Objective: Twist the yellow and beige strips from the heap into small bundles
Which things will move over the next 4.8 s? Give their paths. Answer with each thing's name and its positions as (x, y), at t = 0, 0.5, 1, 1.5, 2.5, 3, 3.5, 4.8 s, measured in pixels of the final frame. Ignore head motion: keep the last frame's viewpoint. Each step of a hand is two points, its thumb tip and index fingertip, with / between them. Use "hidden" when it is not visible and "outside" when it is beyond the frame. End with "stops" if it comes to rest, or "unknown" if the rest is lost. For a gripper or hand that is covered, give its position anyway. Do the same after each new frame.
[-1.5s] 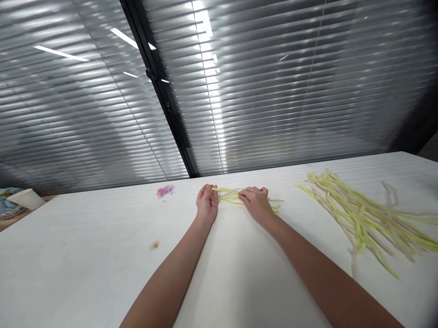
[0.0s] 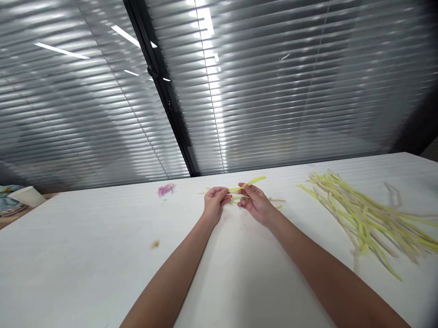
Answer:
yellow strip: (238, 189) (238, 190) (250, 186) (249, 183) (230, 194) (228, 197) (229, 197) (238, 187)
left hand: (228, 189)/(224, 190) (226, 189)/(221, 187) (237, 196)/(232, 192) (239, 197)/(235, 194) (227, 188)/(223, 186) (225, 187)/(225, 189) (225, 187)/(224, 188) (233, 192)/(230, 187)
right hand: (245, 185)/(240, 185) (244, 185)/(241, 187) (249, 184)/(247, 181) (250, 187)/(250, 179) (240, 196)/(231, 194) (233, 201)/(229, 200) (232, 205)/(229, 197) (242, 193)/(239, 193)

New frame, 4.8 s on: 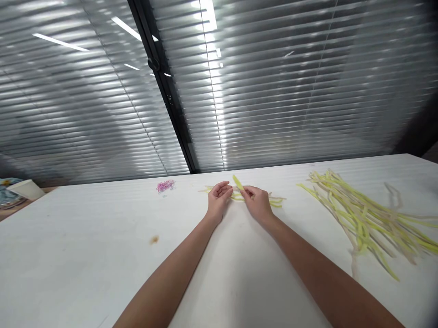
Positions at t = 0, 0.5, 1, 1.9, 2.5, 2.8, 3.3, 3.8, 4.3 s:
yellow strip: (239, 184) (252, 208) (252, 208) (252, 208) (252, 208) (252, 208) (252, 208) (252, 208) hidden
yellow strip: hidden hidden hidden (251, 185) (259, 184) (263, 180) (265, 179) (234, 187) (232, 188)
yellow strip: hidden hidden hidden (248, 190) (248, 193) (249, 191) (277, 208) stops
left hand: (233, 190)/(230, 184) (232, 204)/(240, 198) (230, 195)/(234, 195) (233, 194)/(237, 192) (233, 194)/(236, 195) (232, 191)/(232, 195) (228, 187)/(227, 191) stops
right hand: (242, 191)/(239, 191) (246, 187)/(241, 185) (245, 192)/(242, 190) (265, 176)/(267, 173) (275, 172)/(279, 170) (278, 171)/(286, 171) (278, 170)/(280, 170) (241, 190)/(237, 186) (237, 197)/(232, 189)

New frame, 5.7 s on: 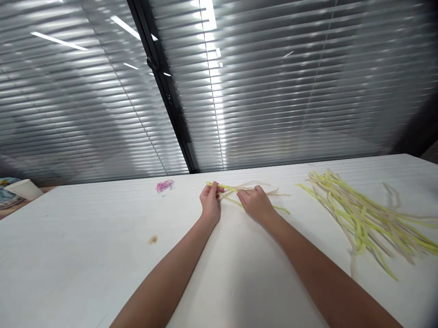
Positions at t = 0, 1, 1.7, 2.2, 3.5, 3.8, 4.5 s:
yellow strip: (230, 188) (236, 187) (236, 189) (236, 190) (220, 183) (241, 181) (229, 149)
left hand: (216, 182)/(217, 186) (228, 190)/(233, 180) (230, 192)/(235, 189) (235, 193)/(237, 193) (200, 202)/(208, 208) (225, 198)/(241, 211) (230, 165)/(234, 166)
right hand: (239, 193)/(239, 195) (241, 190)/(238, 191) (240, 191)/(236, 189) (240, 191)/(237, 191) (242, 177)/(224, 177) (254, 164)/(241, 161) (251, 154)/(242, 150)

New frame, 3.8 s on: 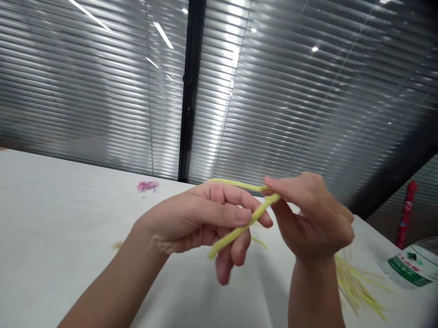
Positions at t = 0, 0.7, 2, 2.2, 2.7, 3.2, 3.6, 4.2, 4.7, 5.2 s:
yellow strip: (264, 205) (250, 176) (238, 184) (233, 186) (235, 185) (240, 185) (243, 181) (236, 186) (229, 183) (230, 190)
left hand: (252, 215)/(266, 228) (255, 189)/(255, 190) (224, 184)/(230, 189) (217, 191)/(221, 198) (234, 192)/(240, 181) (230, 190)/(238, 191) (240, 183)/(241, 185) (244, 171)/(242, 176) (238, 161)/(234, 169) (243, 166)/(240, 169)
right hand: (268, 193)/(267, 189) (265, 185)/(261, 180) (255, 192)/(250, 193) (254, 190)/(247, 191) (250, 192)/(245, 193) (253, 191)/(246, 190) (254, 190)/(246, 190) (237, 186)/(241, 182) (236, 185)/(230, 181) (234, 194)/(227, 182)

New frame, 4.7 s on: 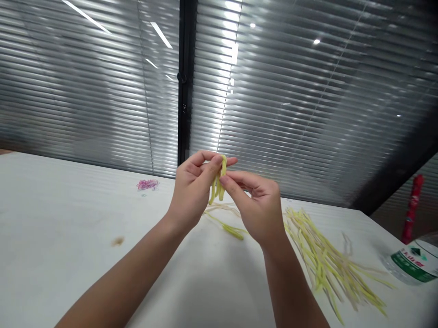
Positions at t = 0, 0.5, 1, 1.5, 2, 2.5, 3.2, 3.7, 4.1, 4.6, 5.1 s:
yellow strip: (220, 179) (221, 185) (226, 186) (230, 185) (227, 184) (230, 183) (222, 191) (224, 262) stops
beige strip: (226, 204) (226, 204) (226, 204) (226, 204) (226, 204) (226, 204) (226, 204) (226, 204) (229, 205) (237, 182) (230, 173)
beige strip: hidden hidden hidden hidden hidden hidden hidden hidden hidden (232, 201) (236, 221)
left hand: (225, 155)/(224, 164) (229, 160)/(228, 164) (235, 167)/(236, 171) (236, 169)/(241, 182) (234, 166)/(244, 176) (240, 178)/(243, 171) (232, 166)/(235, 169) (224, 166)/(222, 144) (230, 177)/(229, 153) (232, 179)/(231, 166) (217, 177)/(223, 170)
right hand: (224, 180)/(219, 177) (220, 189)/(215, 178) (221, 192)/(221, 197) (225, 188)/(226, 196) (223, 189)/(223, 199) (229, 183)/(221, 190) (219, 193)/(214, 200) (224, 206)/(226, 206) (236, 210)/(236, 209) (243, 184)/(241, 185) (244, 178)/(244, 179)

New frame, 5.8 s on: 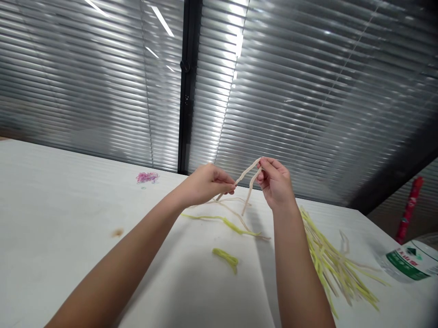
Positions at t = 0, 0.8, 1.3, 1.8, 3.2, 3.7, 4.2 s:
beige strip: (255, 164) (251, 169) (251, 168) (252, 175) (258, 176) (261, 184) (261, 185)
left hand: (236, 188)/(234, 194) (250, 184)/(248, 188) (255, 188)/(256, 189) (243, 195)/(238, 204) (254, 197)/(253, 199) (250, 193)/(255, 198) (249, 192)/(258, 201)
right hand: (260, 159)/(260, 162) (271, 153)/(271, 156) (273, 153)/(272, 155) (266, 158)/(266, 163) (258, 167)/(257, 173) (259, 171)/(260, 181) (257, 166)/(256, 182)

